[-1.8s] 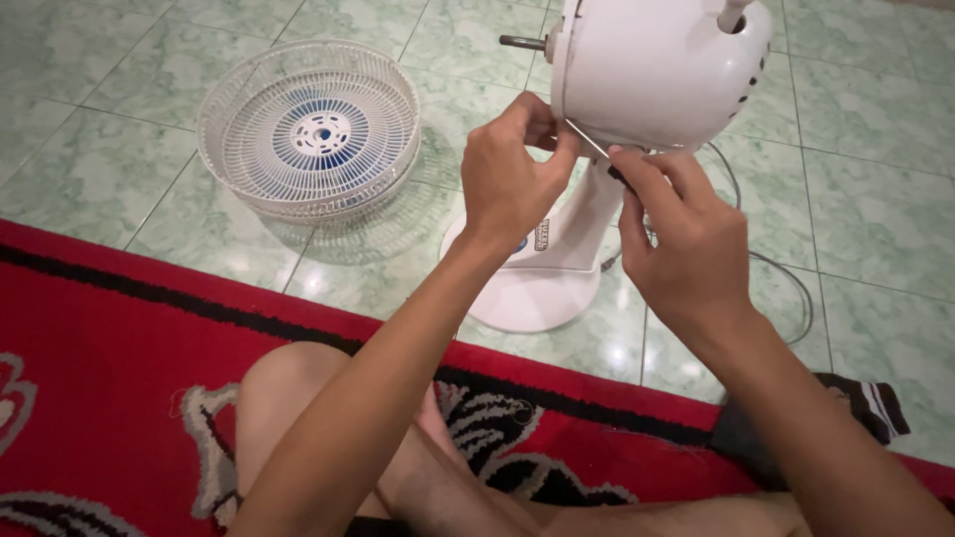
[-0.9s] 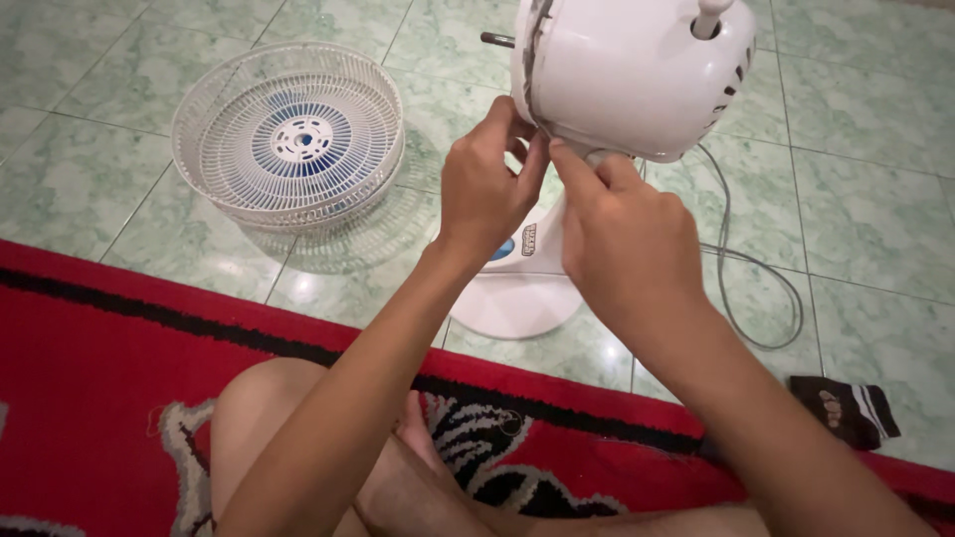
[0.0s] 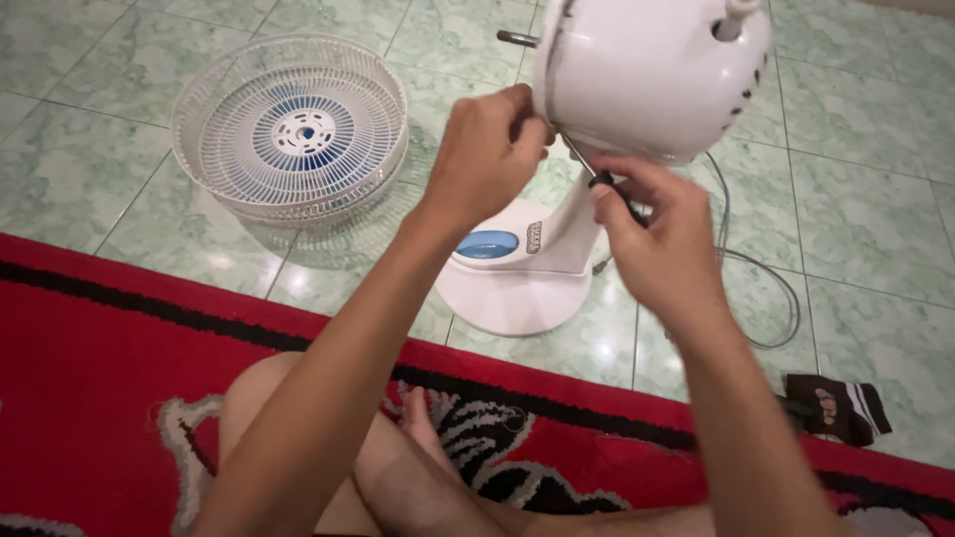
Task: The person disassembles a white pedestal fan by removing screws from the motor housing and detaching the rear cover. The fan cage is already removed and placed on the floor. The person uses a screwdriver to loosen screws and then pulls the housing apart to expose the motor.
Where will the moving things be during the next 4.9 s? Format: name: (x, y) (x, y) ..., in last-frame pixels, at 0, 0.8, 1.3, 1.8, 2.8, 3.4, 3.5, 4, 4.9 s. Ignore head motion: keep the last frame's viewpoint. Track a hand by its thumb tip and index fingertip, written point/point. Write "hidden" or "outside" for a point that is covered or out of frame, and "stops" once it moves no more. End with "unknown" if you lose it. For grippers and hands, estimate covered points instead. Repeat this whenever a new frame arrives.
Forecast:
black-handled screwdriver: (600, 178) (588, 175) (553, 183) (562, 171) (598, 170) (554, 162) (554, 159) (765, 195) (800, 0)
white pedestal fan: (600, 164) (613, 163) (610, 176) (604, 168) (607, 156) (617, 167) (621, 164) (606, 161) (608, 165)
round white plastic motor cover plate: (545, 48) (528, 44) (519, 38) (529, 40) (534, 48) (528, 33) (536, 29) (537, 29) (523, 41)
left hand: (540, 110)/(547, 116) (546, 115)/(521, 139) (533, 107)/(526, 152) (538, 103)/(526, 124) (548, 124)/(535, 152) (544, 90)/(528, 124) (548, 93)/(529, 131) (537, 97)/(538, 111) (529, 92)/(552, 101)
right hand: (599, 191)/(594, 166) (594, 182)/(587, 179) (550, 189)/(562, 196) (559, 176)/(574, 182) (588, 170)/(598, 171) (553, 170)/(551, 193) (553, 164)/(541, 190) (628, 186)/(729, 190) (642, 111)/(764, 14)

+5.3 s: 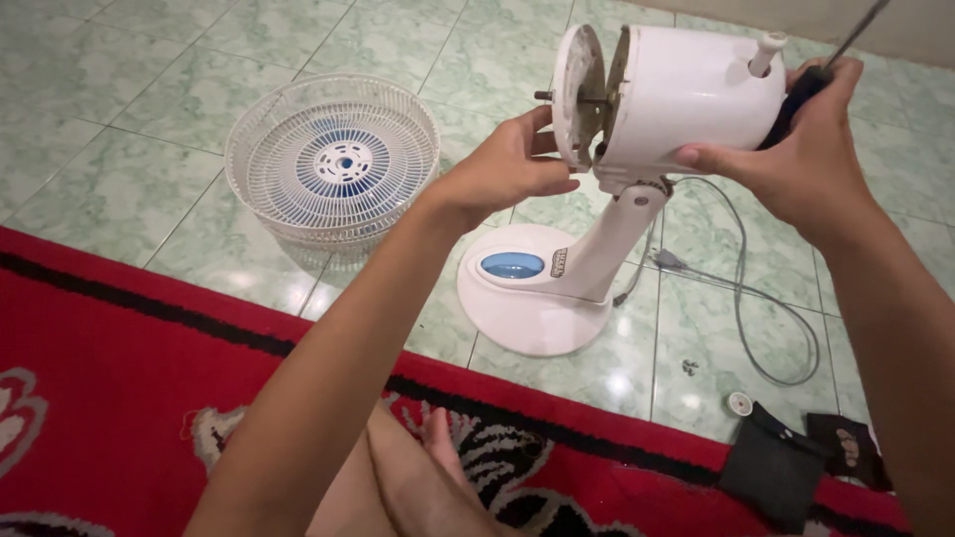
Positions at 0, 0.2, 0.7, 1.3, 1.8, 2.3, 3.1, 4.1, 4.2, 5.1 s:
black-handled screwdriver: (825, 69) (826, 74) (725, 209) (714, 218) (712, 200) (725, 197) (759, 190) (747, 382) (735, 385) (704, 381)
white pedestal fan: (639, 200) (638, 200) (637, 197) (641, 190) (635, 182) (616, 194) (609, 167) stops
round white plastic motor cover plate: (575, 97) (575, 100) (576, 92) (576, 92) (615, 131) (646, 167) (649, 143) (701, 355) (687, 363) (665, 360)
left hand: (571, 173)/(583, 121) (567, 179)/(577, 125) (547, 200)/(551, 152) (604, 229)/(617, 200) (631, 206)/(617, 173) (611, 193)/(595, 194) (598, 149)/(590, 104) (642, 340)/(643, 315) (631, 342)/(635, 326) (618, 375)/(616, 352)
right hand: (689, 155)/(792, 86) (692, 157)/(793, 91) (641, 221)/(706, 210) (633, 205)/(694, 217) (654, 187)/(690, 198) (628, 177)/(632, 163) (722, 168)/(703, 181) (723, 383)/(727, 380) (710, 384)/(716, 380) (690, 381)/(700, 384)

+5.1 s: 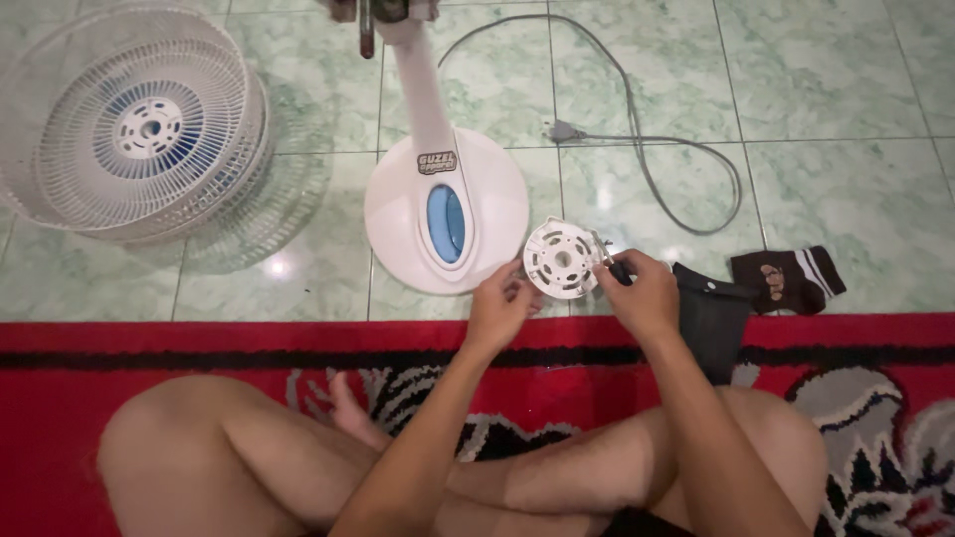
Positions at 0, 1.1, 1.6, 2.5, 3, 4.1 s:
black-handled screwdriver: (613, 264) (496, 220) (535, 88) outside outside outside
white pedestal fan: (407, 39) (407, 39) (407, 39) (369, 47) (351, 67) (388, 59)
left hand: (528, 285)/(525, 260) (461, 198)/(483, 200) (292, 62)/(333, 61) outside outside outside
right hand: (598, 269)/(611, 268) (504, 239)/(493, 218) (494, 109)/(530, 88) outside outside outside

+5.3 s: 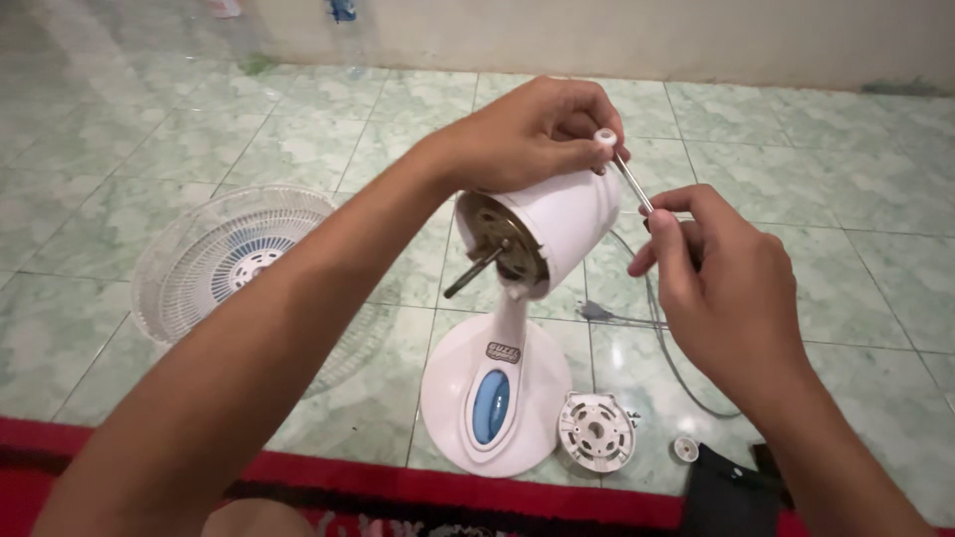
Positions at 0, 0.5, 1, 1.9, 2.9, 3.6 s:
black-handled screwdriver: (652, 210) (662, 216) (653, 202) (634, 215) (625, 197) (664, 185)
white pedestal fan: (513, 295) (534, 292) (526, 297) stops
left hand: (608, 152)/(614, 143) (611, 152)/(631, 138) (613, 147)/(618, 142) (607, 138)/(607, 137) (601, 128)/(602, 123) (592, 136)/(583, 133)
right hand: (659, 222)/(651, 218) (662, 218)/(651, 197) (648, 209)/(641, 193) (624, 208)/(628, 195) (612, 189)/(619, 175) (662, 183)/(632, 206)

